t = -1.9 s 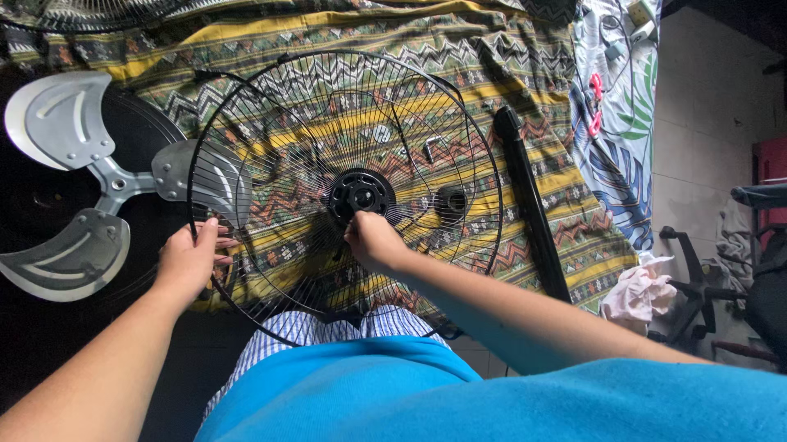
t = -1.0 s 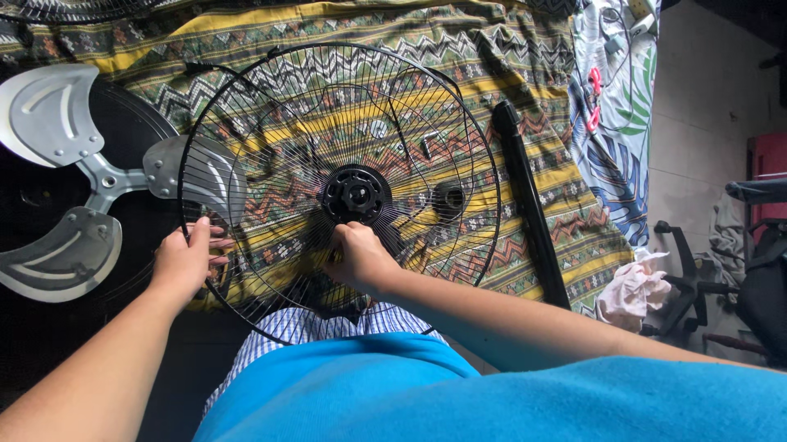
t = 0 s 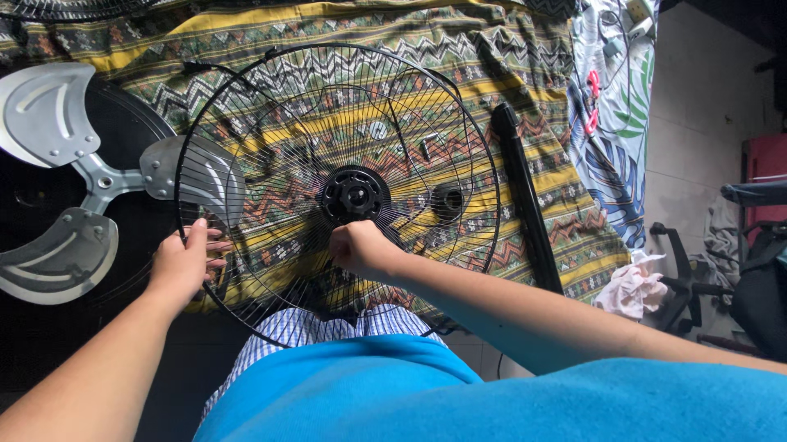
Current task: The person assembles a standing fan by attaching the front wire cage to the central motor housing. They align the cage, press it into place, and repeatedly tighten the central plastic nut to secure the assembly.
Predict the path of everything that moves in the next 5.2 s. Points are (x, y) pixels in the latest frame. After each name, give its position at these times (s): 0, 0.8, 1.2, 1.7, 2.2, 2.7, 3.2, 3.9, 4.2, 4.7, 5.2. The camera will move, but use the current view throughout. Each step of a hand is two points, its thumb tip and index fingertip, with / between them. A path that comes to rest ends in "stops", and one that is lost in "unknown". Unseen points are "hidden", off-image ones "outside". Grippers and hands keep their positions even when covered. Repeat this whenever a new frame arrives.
black wire fan cage: (338, 193) (340, 196) (338, 196) (333, 197) (336, 200) (341, 207) (347, 206) (329, 193) (329, 193) (327, 194) (324, 198)
silver three-blade fan propeller: (103, 180) (103, 180) (103, 180) (103, 180) (103, 180) (103, 180) (126, 193) (129, 153) (175, 155) (201, 196) (196, 216)
left hand: (204, 221)/(219, 236) (205, 222)/(220, 237) (203, 221)/(216, 238) (197, 219)/(210, 237) (147, 210)/(185, 227) (146, 228)/(100, 201) (130, 226)/(96, 214) (134, 181)/(126, 175) (173, 179)/(164, 173) (199, 214)/(190, 213) (200, 239)/(191, 235)
right hand: (341, 258)/(339, 255) (338, 268)/(334, 257) (373, 218)/(369, 217) (525, 182)/(526, 186) (498, 188)/(475, 200) (500, 196)/(487, 202) (500, 203)/(489, 209) (476, 202)/(469, 196) (473, 207)/(467, 199) (470, 201)/(463, 195) (468, 192)/(462, 187)

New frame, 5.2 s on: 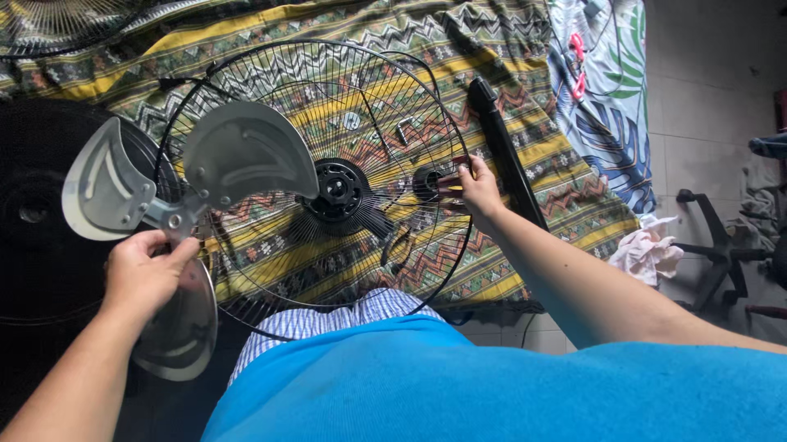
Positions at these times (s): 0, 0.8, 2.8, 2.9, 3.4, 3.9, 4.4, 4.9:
black wire fan cage: (316, 189) (320, 185) (312, 187) (320, 184) (300, 183) (302, 165) (319, 193) (328, 187)
silver three-blade fan propeller: (175, 220) (175, 210) (151, 215) (140, 221) (87, 225) stops
black fan motor housing: (337, 199) (337, 199) (337, 199) (337, 199) (319, 199) (331, 185) (346, 209) (340, 210)
left hand: (195, 243)/(187, 239) (191, 236)/(183, 229) (136, 209)/(141, 219) (108, 205)/(129, 216) (170, 257)/(189, 253) (155, 186)/(176, 190) (173, 227)/(194, 226) (179, 218)/(201, 218)
right hand: (461, 166)/(454, 163) (460, 186)/(456, 179) (478, 221)/(475, 216) (480, 220)/(478, 217) (432, 241)/(433, 241) (448, 205)/(444, 199) (468, 232)/(479, 224) (331, 199)/(359, 169)

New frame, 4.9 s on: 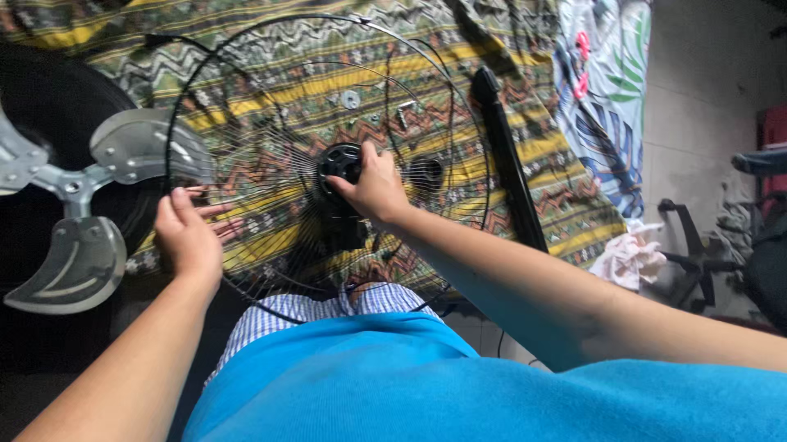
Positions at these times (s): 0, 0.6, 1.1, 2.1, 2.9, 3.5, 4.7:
black wire fan cage: (330, 169) (328, 166) (332, 170) (334, 171) (331, 172) (334, 175) (350, 176)
left hand: (175, 190)/(197, 192) (180, 190)/(197, 194) (178, 191)/(196, 195) (177, 188)/(197, 192) (175, 193)/(196, 197) (182, 184)/(198, 190) (199, 202)/(216, 204)
right hand: (332, 182)/(361, 154) (339, 190)/(343, 154) (326, 172)/(373, 160) (332, 187)/(349, 155) (337, 193)/(349, 156) (341, 198)/(375, 163) (345, 164)/(382, 176)

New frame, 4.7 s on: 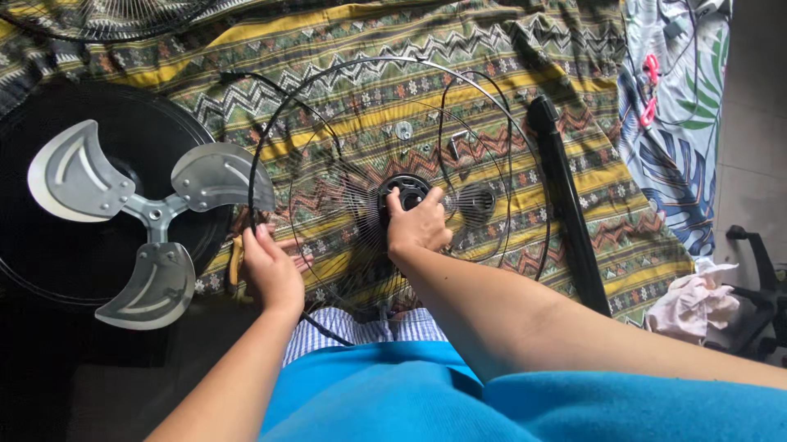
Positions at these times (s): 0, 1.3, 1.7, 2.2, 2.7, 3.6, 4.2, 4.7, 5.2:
black wire fan cage: (400, 200) (386, 200) (381, 201) (378, 201) (373, 197) (371, 196) (378, 198) (374, 198) (369, 194)
black plastic lock nut: (409, 199) (402, 200) (392, 195) (398, 199) (394, 199) (383, 191) (387, 194) (386, 196) (558, 195)
left hand: (262, 226)/(276, 227) (249, 195)/(261, 201) (244, 195)/(257, 199) (239, 198)/(252, 204) (232, 220)/(248, 223) (235, 220)/(251, 223) (239, 220)/(254, 222) (238, 222)/(253, 224) (240, 218)/(223, 189)
right hand: (395, 188)/(431, 198) (394, 221)/(392, 176) (403, 210)/(375, 184) (411, 225)/(390, 175) (524, 176)/(521, 166) (372, 214)/(380, 169) (375, 205)/(378, 181) (389, 225)/(375, 191) (529, 189)/(540, 197)

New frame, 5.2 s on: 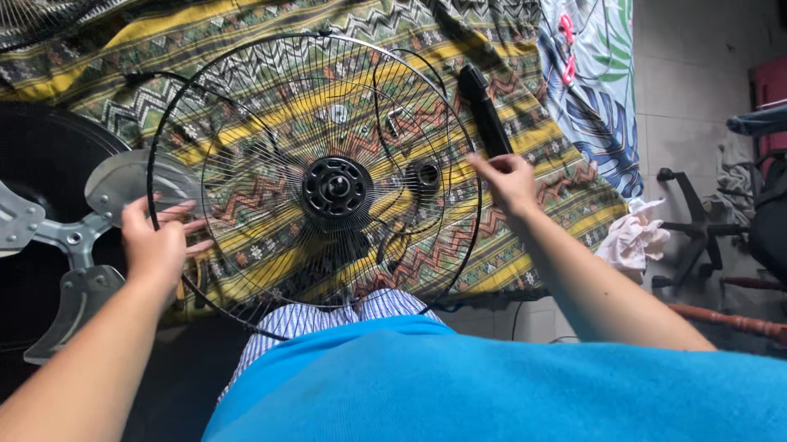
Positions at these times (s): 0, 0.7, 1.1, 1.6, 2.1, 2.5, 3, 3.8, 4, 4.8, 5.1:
black wire fan cage: (317, 185) (313, 172) (317, 183) (314, 193) (302, 189) (302, 189) stops
black plastic lock nut: (500, 166) (489, 158) (477, 138) (464, 125) (455, 125) (456, 124) (453, 115) (447, 98) (445, 93) (463, 108) (460, 108)
left hand: (177, 225)/(152, 196) (154, 221)/(165, 213) (170, 254)/(177, 248) (185, 281)/(190, 272) (182, 283)/(186, 275) (184, 285)/(188, 275) (195, 288)/(195, 282) (220, 295)/(213, 294) (214, 282)/(214, 296) (136, 212)/(148, 202) (146, 213)/(144, 206)
right hand: (473, 163)/(485, 170) (472, 161)/(467, 146) (461, 142)/(458, 128) (446, 136)/(439, 121) (436, 133)/(430, 121) (437, 133)/(430, 120) (432, 127)/(425, 113) (434, 115)/(429, 90) (430, 108)/(425, 80) (449, 116)/(442, 84) (450, 119)/(440, 87)

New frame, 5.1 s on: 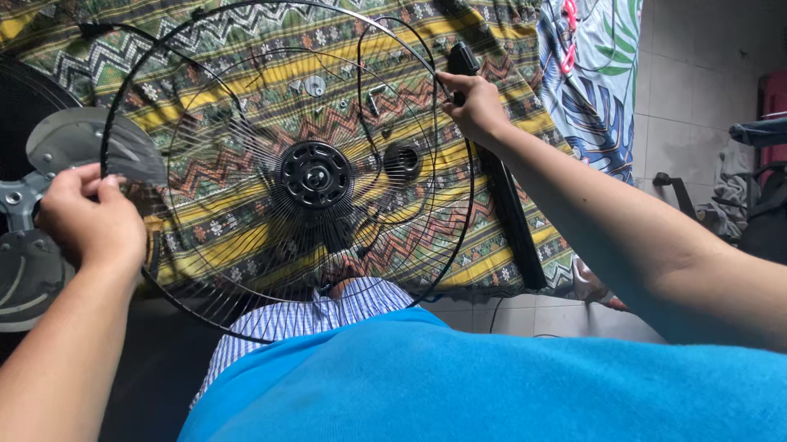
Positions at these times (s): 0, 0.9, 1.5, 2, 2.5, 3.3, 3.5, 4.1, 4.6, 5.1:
black plastic lock nut: (457, 96) (442, 83) (443, 98) (463, 102) (317, 172) (305, 167) stops
left hand: (109, 186)/(106, 179) (120, 217)/(108, 210) (122, 206)/(113, 203) (153, 211)/(135, 198) (158, 218)/(141, 202) stops
right hand: (446, 107)/(438, 72) (432, 92)/(417, 56) (432, 97)/(419, 61) (452, 110)/(470, 76) (311, 201)/(307, 150) (327, 192)/(292, 150) (327, 191)/(292, 151) (328, 164)/(279, 168) (301, 194)/(308, 152) (327, 173)/(284, 186)

